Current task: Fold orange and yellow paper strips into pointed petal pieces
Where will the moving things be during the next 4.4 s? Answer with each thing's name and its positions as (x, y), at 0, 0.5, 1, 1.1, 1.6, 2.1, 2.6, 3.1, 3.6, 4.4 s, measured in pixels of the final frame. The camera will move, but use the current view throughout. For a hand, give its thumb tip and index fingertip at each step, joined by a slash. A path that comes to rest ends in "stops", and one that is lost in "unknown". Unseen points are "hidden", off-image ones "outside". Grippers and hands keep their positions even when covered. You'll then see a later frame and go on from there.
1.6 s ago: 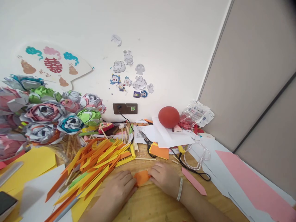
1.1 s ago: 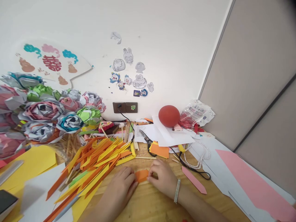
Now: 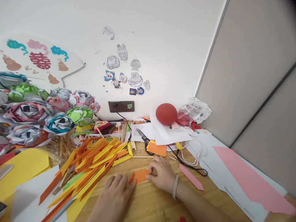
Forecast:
orange paper folded into a narrow petal: (140, 176) (140, 178) (140, 176) (137, 182) (136, 186) (137, 181) (137, 179) stops
left hand: (125, 191)/(135, 186) (121, 198)/(135, 190) (124, 187)/(132, 183) (129, 184)/(132, 184) (132, 186)/(134, 181) (132, 183)/(130, 186) (130, 182)/(129, 189) (130, 177)/(129, 184) (129, 176)/(128, 183) (128, 178)/(126, 180)
right hand: (147, 177)/(150, 174) (148, 177)/(151, 173) (147, 183)/(148, 184) (142, 195)/(141, 195) (147, 179)/(142, 180) (143, 180)/(147, 181) (143, 179)/(145, 181) (145, 176)/(146, 178) (145, 174)/(145, 177) (146, 175)/(147, 171)

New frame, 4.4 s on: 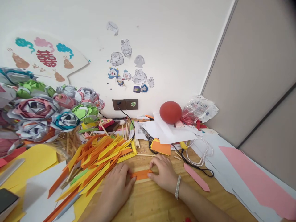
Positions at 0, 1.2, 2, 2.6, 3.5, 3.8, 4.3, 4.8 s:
orange paper folded into a narrow petal: (142, 175) (141, 175) (141, 177) (140, 178) (140, 172) (140, 174) (141, 177) (139, 166)
left hand: (132, 175)/(130, 177) (135, 174)/(134, 181) (136, 177)/(135, 183) (134, 178)/(132, 188) (129, 176)/(134, 177) (126, 178)/(131, 182) unknown
right hand: (150, 173)/(151, 169) (145, 173)/(147, 173) (143, 179)/(145, 175) (145, 175)/(143, 179) (150, 172)/(148, 175) (149, 173)/(149, 178) (148, 174)/(148, 180) (153, 165)/(147, 165)

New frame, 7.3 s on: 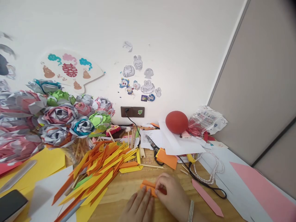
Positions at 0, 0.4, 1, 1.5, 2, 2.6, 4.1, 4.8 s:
orange paper sheet with folded corners: (149, 187) (151, 189) (150, 189) (150, 189) (150, 188) (150, 188) (155, 191) (154, 190)
right hand: (160, 190)/(156, 193) (161, 189)/(157, 192) (161, 188)/(158, 193) (162, 189)/(158, 192) (162, 189)/(157, 192) (160, 189)/(156, 190) (161, 208)/(156, 187) (158, 205)/(155, 186)

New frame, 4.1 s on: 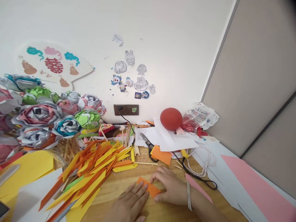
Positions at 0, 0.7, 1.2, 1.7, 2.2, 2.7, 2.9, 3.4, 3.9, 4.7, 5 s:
orange paper sheet with folded corners: (148, 188) (147, 187) (145, 196) (143, 198) (139, 191) (143, 190) (143, 190) stops
left hand: (145, 212)/(152, 192) (145, 215)/(150, 191) (140, 196)/(149, 186) (141, 198)/(142, 200) (141, 199)/(143, 202) (141, 206)/(145, 209) (142, 204)/(142, 209) (141, 201)/(140, 205) (140, 196)/(140, 201) stops
right hand: (155, 204)/(151, 184) (152, 201)/(149, 183) (143, 206)/(144, 187) (149, 194)/(143, 196) (148, 199)/(144, 201) (146, 208)/(147, 202) (147, 209)/(149, 200) (148, 206)/(149, 199) (145, 201)/(148, 195) (143, 209)/(148, 194) (148, 197)/(150, 190)

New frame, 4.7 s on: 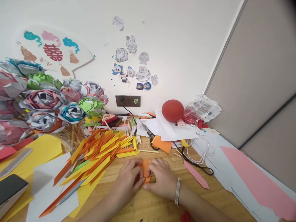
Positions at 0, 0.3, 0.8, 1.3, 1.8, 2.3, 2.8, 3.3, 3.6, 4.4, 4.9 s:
orange paper sheet with folded corners: (146, 170) (145, 172) (146, 171) (146, 174) (149, 175) (147, 181) (142, 173) (142, 172) (142, 170) stops
left hand: (143, 177)/(142, 182) (143, 178)/(141, 182) (143, 177)/(141, 178) (136, 175)/(144, 171) (138, 188)/(150, 185) (135, 184)/(145, 188) (141, 181)/(141, 184) (140, 180)/(138, 184) (140, 177)/(137, 181) (141, 175)/(140, 179) (142, 175)/(140, 179)
right hand: (144, 189)/(148, 177) (148, 180)/(151, 174) (143, 187)/(147, 168) (151, 190)/(148, 162) (155, 165)/(155, 152) (153, 164)/(150, 155) (147, 178)/(146, 179) (145, 179)/(147, 178) (144, 176)/(146, 175) (142, 183)/(146, 174) (145, 181)/(146, 174)

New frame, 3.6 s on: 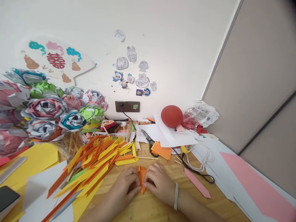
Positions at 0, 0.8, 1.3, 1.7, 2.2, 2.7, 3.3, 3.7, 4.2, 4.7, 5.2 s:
orange paper sheet with folded corners: (142, 179) (143, 176) (143, 178) (143, 177) (143, 178) (142, 177) (143, 176) (143, 178) (143, 178) (143, 174) (145, 174)
left hand: (139, 186)/(137, 191) (141, 184)/(140, 188) (142, 184)/(140, 188) (141, 184)/(139, 188) (141, 185)/(140, 188) (140, 183)/(137, 178) (140, 182)/(137, 178) (135, 176)/(141, 170) (137, 182)/(140, 179) (136, 184)/(140, 179) (138, 177)/(138, 181)
right hand: (143, 185)/(146, 184) (142, 192)/(146, 183) (144, 190)/(146, 183) (146, 192)/(146, 182) (151, 180)/(148, 177) (147, 184)/(147, 178) (142, 190)/(145, 179) (145, 193)/(145, 180) (148, 186)/(150, 178) (149, 180)/(150, 179) (149, 182)/(151, 176)

